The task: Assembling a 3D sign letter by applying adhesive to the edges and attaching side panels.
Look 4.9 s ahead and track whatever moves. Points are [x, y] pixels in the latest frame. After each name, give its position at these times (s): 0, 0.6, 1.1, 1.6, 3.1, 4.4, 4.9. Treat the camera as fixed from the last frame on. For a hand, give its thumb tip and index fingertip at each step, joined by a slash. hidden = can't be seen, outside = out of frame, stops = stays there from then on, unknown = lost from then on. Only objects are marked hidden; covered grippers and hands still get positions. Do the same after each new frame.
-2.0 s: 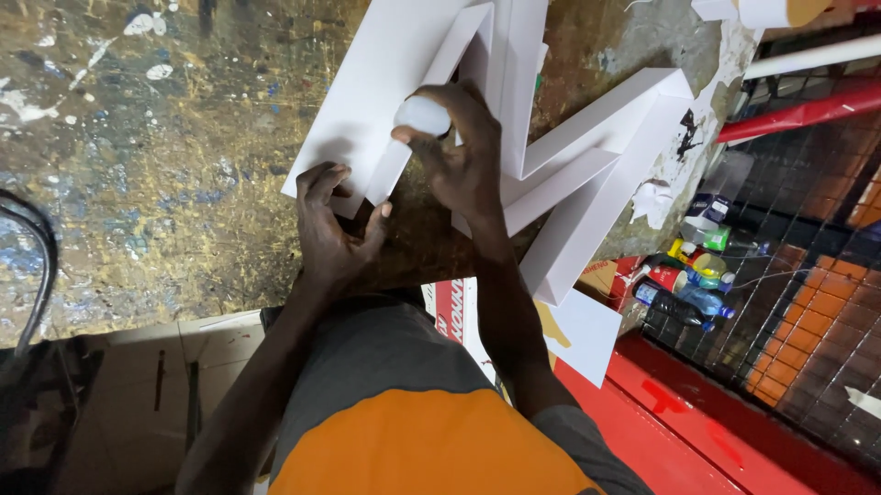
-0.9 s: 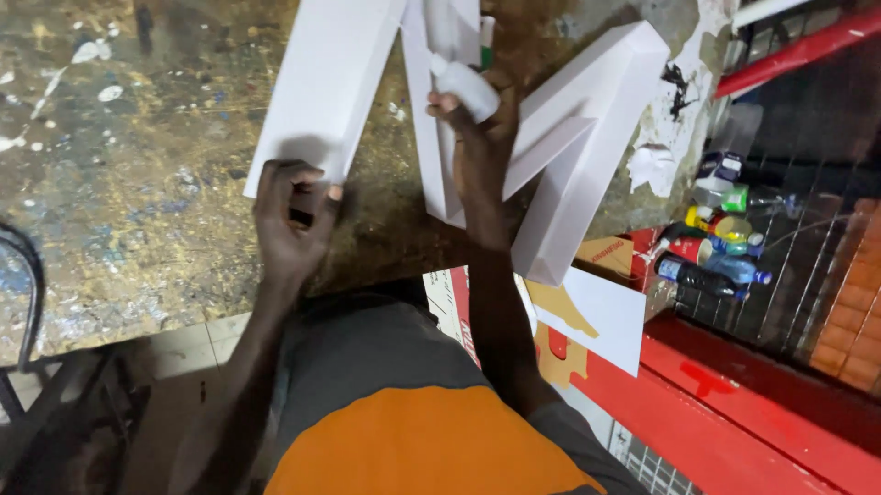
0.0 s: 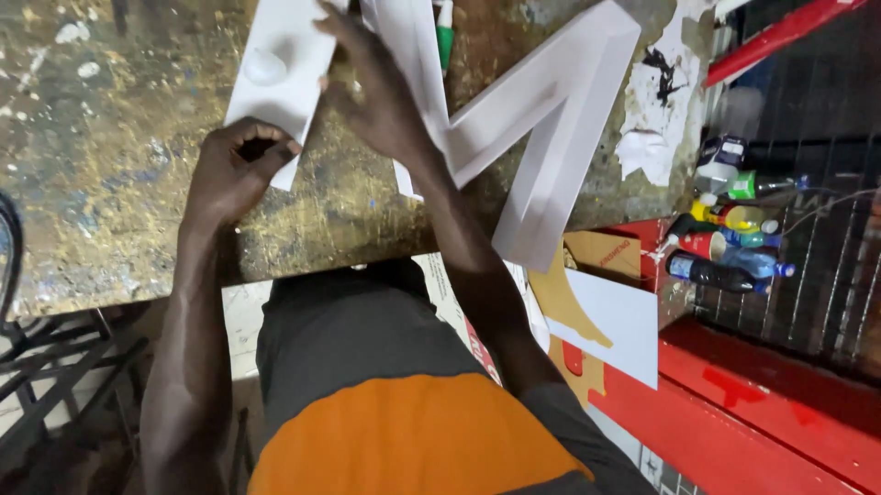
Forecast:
white 3D letter M: [452, 158] [445, 163] [442, 161] [432, 165] [414, 163] [443, 153] [444, 156]
green spray bottle with white nozzle: [445, 41] [441, 39] [444, 32] [402, 47] outside [455, 40] [455, 40]
left hand: [297, 147]/[292, 144] [296, 151]/[287, 154] [294, 153]/[287, 157] [296, 151]/[278, 150] [298, 163]/[259, 133] [302, 153]/[263, 119] [301, 150]/[272, 128]
right hand: [328, 82]/[325, 5] [446, 47]/[457, 22] [421, 40]/[450, 6] [378, 55]/[382, 18] outside [316, 124]/[311, 120] [330, 135]/[312, 130]

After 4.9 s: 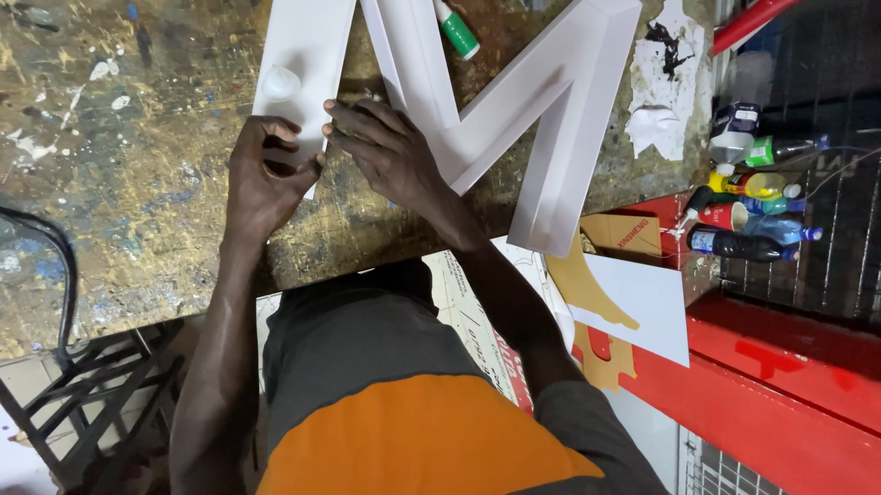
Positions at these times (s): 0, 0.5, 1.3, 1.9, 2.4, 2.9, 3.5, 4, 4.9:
left hand: [320, 156]/[290, 137] [328, 159]/[310, 138] [332, 167]/[314, 154] [328, 162]/[311, 153] [325, 164]/[308, 158] [324, 164]/[305, 159] [328, 160]/[308, 156] [328, 162]/[312, 152] [323, 124]/[317, 106]
right hand: [345, 139]/[328, 136] [349, 141]/[328, 139] [346, 146]/[330, 137] [346, 142]/[319, 109] [354, 173]/[342, 160] [345, 205]/[336, 207] [372, 114]/[354, 75] [379, 97]/[336, 58] [362, 99]/[341, 52]

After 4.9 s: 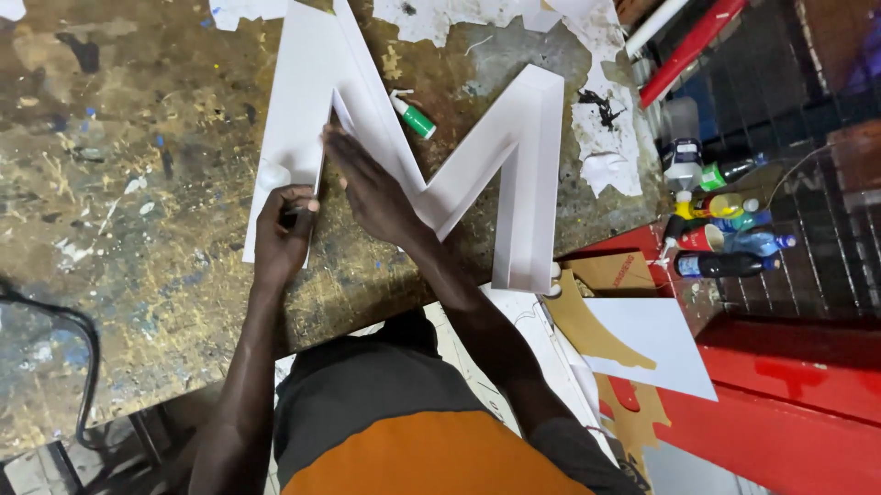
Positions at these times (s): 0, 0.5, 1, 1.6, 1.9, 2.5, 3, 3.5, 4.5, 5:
left hand: [313, 201]/[307, 188] [315, 221]/[307, 200] [316, 223]/[311, 212] [317, 220]/[308, 206] [317, 210]/[317, 179] [314, 181]/[318, 160] [319, 182]/[319, 166] stops
right hand: [344, 177]/[323, 143] [345, 200]/[309, 171] [344, 147]/[323, 90] [352, 208]/[354, 156] [351, 207]/[356, 155] [340, 190]/[349, 144] [346, 128]/[335, 111] [351, 195]/[331, 185] [358, 222]/[335, 215] [397, 201]/[371, 210]

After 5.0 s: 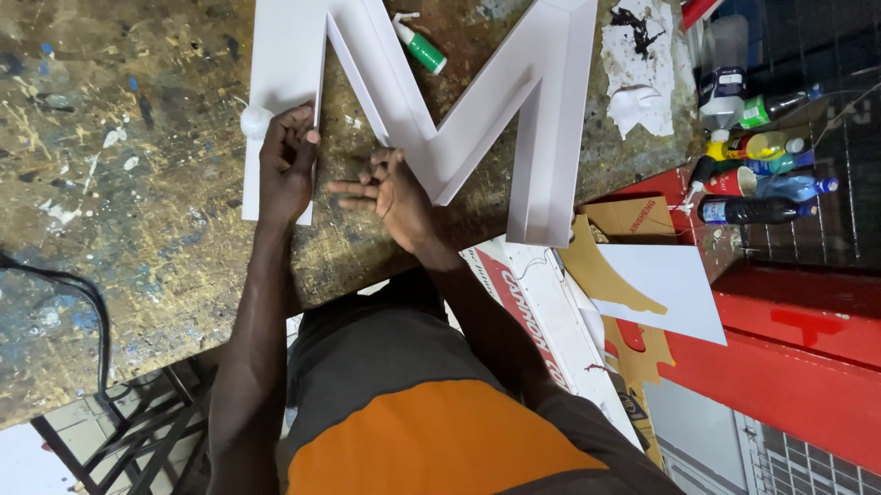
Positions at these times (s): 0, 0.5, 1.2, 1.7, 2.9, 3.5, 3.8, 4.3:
small white glue bottle: [255, 121] [255, 121] [255, 121] [255, 121] [255, 121] [255, 121] [255, 121] [252, 171]
green spray bottle with white nozzle: [424, 51] [424, 51] [424, 51] [424, 51] [424, 51] [424, 51] [404, 38] [421, 56]
left hand: [308, 132]/[305, 112] [309, 133]/[305, 112] [304, 92]/[312, 69] [312, 88]/[312, 68] [310, 84]/[314, 83] [311, 120]/[311, 113] [305, 127]/[306, 119] [269, 181]/[225, 166]
right hand: [401, 150]/[372, 160] [339, 227]/[333, 197] [332, 98]/[339, 71] [336, 76]/[334, 50] [317, 111]/[330, 75] [391, 78]/[385, 50] [405, 69]/[388, 39] [409, 66]/[416, 51]

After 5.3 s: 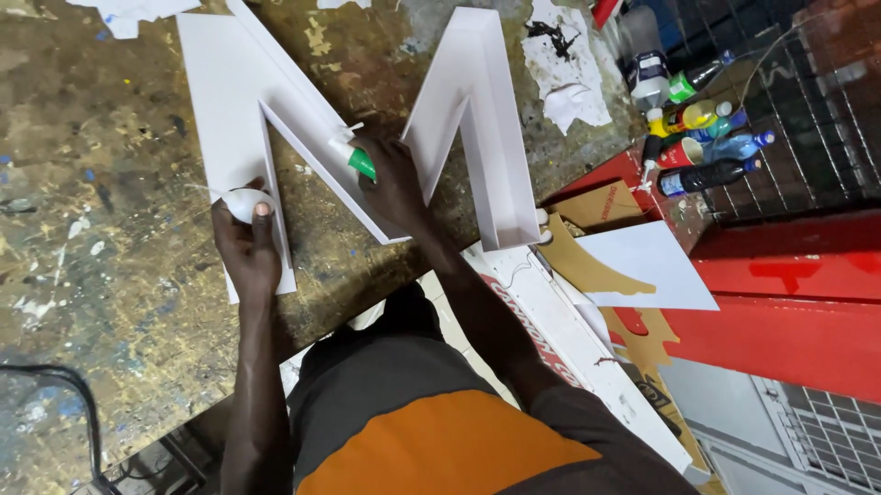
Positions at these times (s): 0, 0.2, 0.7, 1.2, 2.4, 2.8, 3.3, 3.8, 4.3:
white 3D letter M: [392, 193] [393, 191] [388, 188] [370, 154] [329, 74] [352, 55] [361, 38] [359, 32] [357, 32]
small white glue bottle: [246, 205] [244, 210] [236, 221] [197, 244] [281, 221] [307, 201] [318, 194] [321, 197] [224, 138]
green spray bottle with white nozzle: [359, 161] [362, 152] [352, 160] [325, 153] [331, 117] [366, 172] [371, 164] [363, 164] [362, 167]
left hand: [260, 205]/[247, 193] [261, 207]/[250, 196] [251, 215]/[239, 203] [218, 231]/[200, 220] [298, 212]/[277, 191] [322, 191]/[300, 180] [337, 193]/[320, 179] [339, 197]/[319, 182] [249, 142]/[214, 118]
right hand: [364, 175]/[350, 141] [367, 166]/[350, 132] [361, 169]/[331, 139] [342, 154]/[297, 138] [324, 130]/[308, 99] [346, 180]/[351, 148] [346, 174]/[363, 154] [347, 176]/[364, 162] [342, 182]/[362, 171]

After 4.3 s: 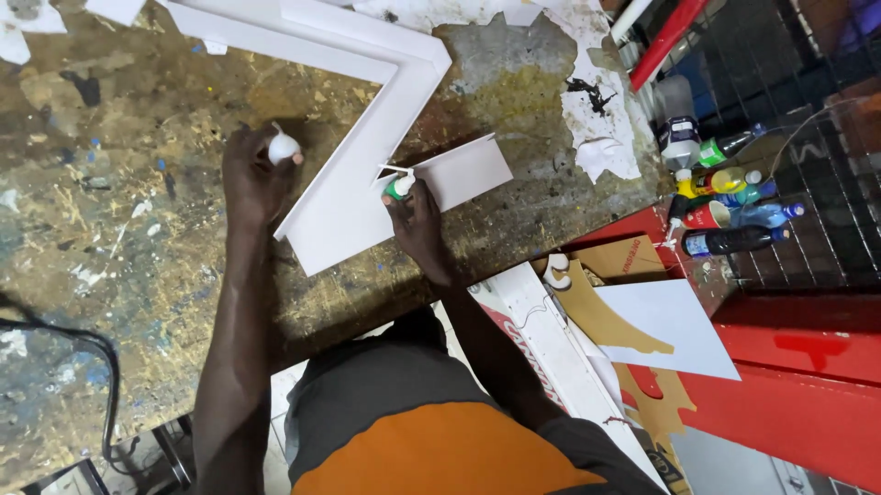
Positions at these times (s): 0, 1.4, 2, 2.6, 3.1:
small white glue bottle: [282, 147] [250, 125] stops
green spray bottle with white nozzle: [399, 188] [304, 126] stops
left hand: [302, 154]/[276, 130] [268, 141]/[242, 112] [250, 145]/[190, 107] [154, 228]/[117, 222] [23, 306]/[7, 302]
right hand: [379, 200]/[398, 192] [300, 144]/[309, 110] [299, 182]/[306, 140] [288, 214]/[295, 183] [289, 226]/[289, 207]

